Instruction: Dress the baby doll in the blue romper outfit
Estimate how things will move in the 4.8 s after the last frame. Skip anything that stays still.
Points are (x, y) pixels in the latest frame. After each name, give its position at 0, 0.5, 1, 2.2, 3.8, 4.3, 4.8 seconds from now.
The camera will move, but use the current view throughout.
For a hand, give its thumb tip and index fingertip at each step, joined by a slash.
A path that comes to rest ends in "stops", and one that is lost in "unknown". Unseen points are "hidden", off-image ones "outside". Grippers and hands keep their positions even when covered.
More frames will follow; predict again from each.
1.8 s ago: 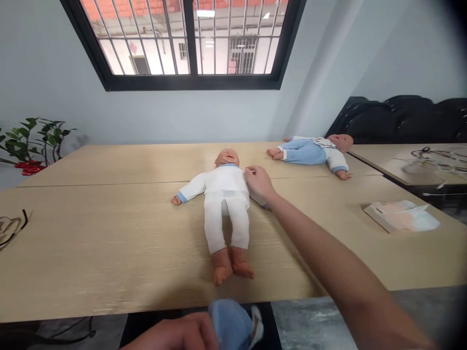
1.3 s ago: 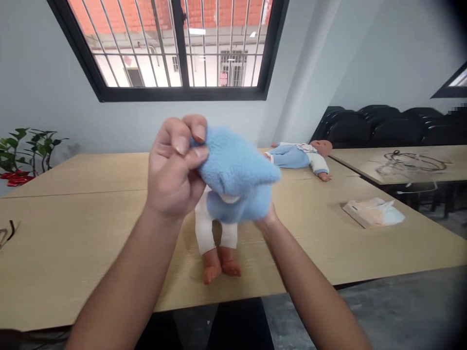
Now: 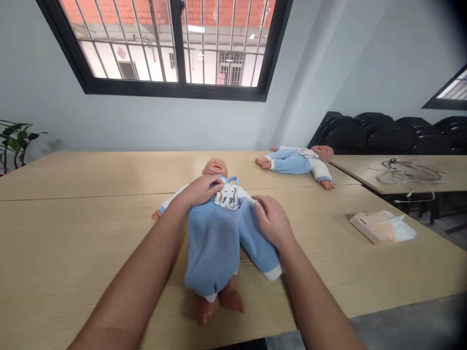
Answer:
baby doll in white clothes: (215, 202) (215, 202) (215, 202) (215, 202) (213, 204) (218, 195) (221, 192)
blue romper: (224, 228) (219, 233) (218, 234) (226, 231) (242, 279) (232, 267) (213, 259)
left hand: (223, 185)/(225, 187) (225, 188)/(213, 201) (223, 194)/(213, 203) (218, 235)/(219, 225) (224, 287)/(233, 283) (215, 287)/(219, 270) (192, 237)/(183, 221)
right hand: (253, 201)/(248, 200) (222, 194)/(222, 196) (220, 209)/(223, 203) (228, 207)/(220, 202) (194, 241)/(190, 247) (207, 204)/(191, 189) (218, 212)/(208, 203)

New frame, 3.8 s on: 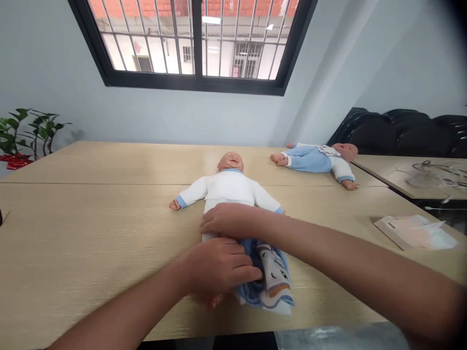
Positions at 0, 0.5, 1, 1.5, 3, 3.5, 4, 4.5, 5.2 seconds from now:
baby doll in white clothes: (231, 197) (236, 188) (239, 185) (244, 187) (248, 188) stops
blue romper: (264, 272) (256, 260) (238, 249) (244, 250) (219, 250) (223, 252) (224, 251) (225, 255) (221, 256)
left hand: (245, 278)/(255, 275) (238, 277)/(244, 260) (216, 226)/(208, 210) (213, 222)/(210, 227) (200, 209)/(187, 217) (209, 225)/(206, 212) (198, 215)/(175, 229) (207, 230)/(210, 205) (205, 219)/(208, 211)
right hand: (213, 232)/(209, 237) (228, 196)/(212, 180) (237, 205)/(228, 195) (238, 207)/(229, 198) (226, 216)/(218, 202) (225, 218)/(222, 215) (226, 217)/(219, 210) (229, 215)/(222, 212) (224, 230)/(220, 220)

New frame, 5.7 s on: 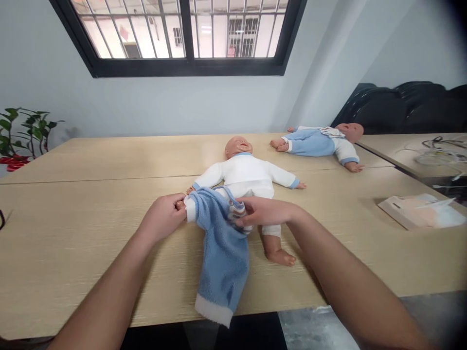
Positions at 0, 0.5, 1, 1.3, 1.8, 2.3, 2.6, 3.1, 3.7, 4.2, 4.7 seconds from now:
blue romper: (223, 241) (247, 196) (247, 208) (246, 205) (241, 200) (244, 199) (244, 201) stops
left hand: (185, 206)/(181, 213) (192, 227)/(180, 232) (205, 251)/(192, 258) (215, 214)/(204, 217) (237, 146)/(234, 155) (249, 165)/(250, 146) (251, 173)/(244, 177) (260, 193)/(261, 187) (262, 189)/(258, 187) (261, 185)/(264, 184) (250, 200)/(251, 200)
right hand: (234, 226)/(234, 219) (269, 160)/(269, 167) (275, 193)/(261, 185) (266, 175)/(259, 165) (269, 167)/(254, 162) (254, 177)/(254, 170) (255, 173)/(253, 180) (258, 169)/(255, 171) (253, 183)/(251, 186) (255, 192)/(247, 184) (253, 195)/(247, 191)

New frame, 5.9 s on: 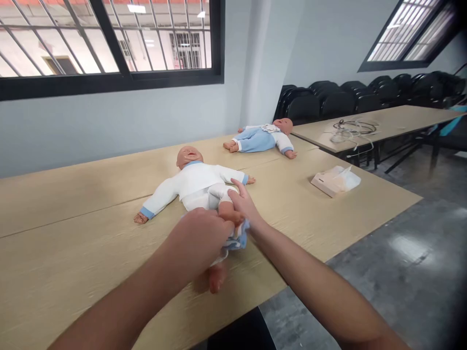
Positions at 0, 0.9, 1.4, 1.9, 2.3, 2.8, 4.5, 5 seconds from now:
blue romper: hidden (227, 229) (223, 221) (226, 229) (222, 224) (221, 219) (216, 205) (218, 205)
right hand: (227, 189)/(228, 180) (218, 201)/(217, 199) (223, 193)/(213, 193) (220, 198)/(219, 194) (222, 191)/(212, 194) (235, 182)/(221, 182) (243, 184)/(244, 180) (262, 233)/(260, 223)

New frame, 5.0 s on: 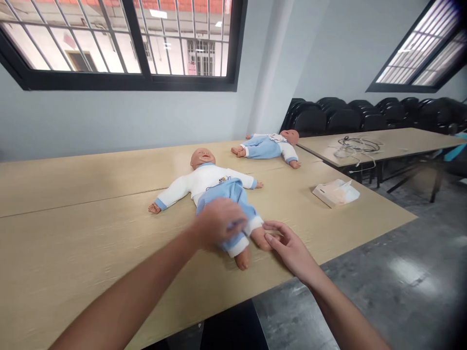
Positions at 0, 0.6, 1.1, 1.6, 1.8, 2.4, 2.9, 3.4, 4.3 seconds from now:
baby doll in white clothes: (213, 185) (210, 187) (209, 187) (208, 187) (207, 188) (207, 191) (209, 191) (205, 190) (203, 193)
blue romper: (228, 202) (226, 211) (225, 212) (223, 213) (223, 215) (227, 218) (224, 214) stops
left hand: (245, 223)/(246, 223) (195, 198)/(190, 205) (204, 207)/(204, 206) (198, 195)/(204, 199) (201, 205)/(205, 199) (206, 210)/(204, 210) (197, 183)/(207, 187) (198, 190)/(196, 188) (198, 220)/(203, 216)
right hand: (265, 232)/(263, 224) (267, 233)/(263, 228) (267, 234)/(261, 230) (227, 267)/(230, 246) (238, 261)/(236, 242) (243, 265)/(239, 246) (243, 268)/(238, 248) (246, 263)/(244, 245) (254, 250)/(252, 243)

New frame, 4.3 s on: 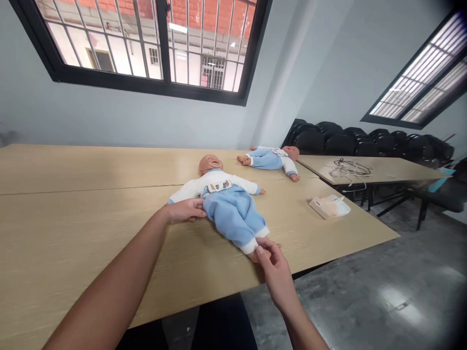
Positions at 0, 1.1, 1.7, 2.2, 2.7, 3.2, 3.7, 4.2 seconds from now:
blue romper: (232, 211) (225, 209) (220, 211) (220, 212) (220, 212) (216, 215) (209, 219) (206, 217)
left hand: (209, 214)/(213, 212) (193, 199)/(194, 199) (195, 192)/(192, 203) (235, 240)/(224, 255) (249, 295)/(260, 275) (238, 284)/(240, 278) (214, 282)/(217, 274) (186, 283)/(181, 276)
right hand: (258, 244)/(255, 240) (244, 250)/(247, 249) (217, 281)/(225, 276) (201, 304)/(199, 291) unknown

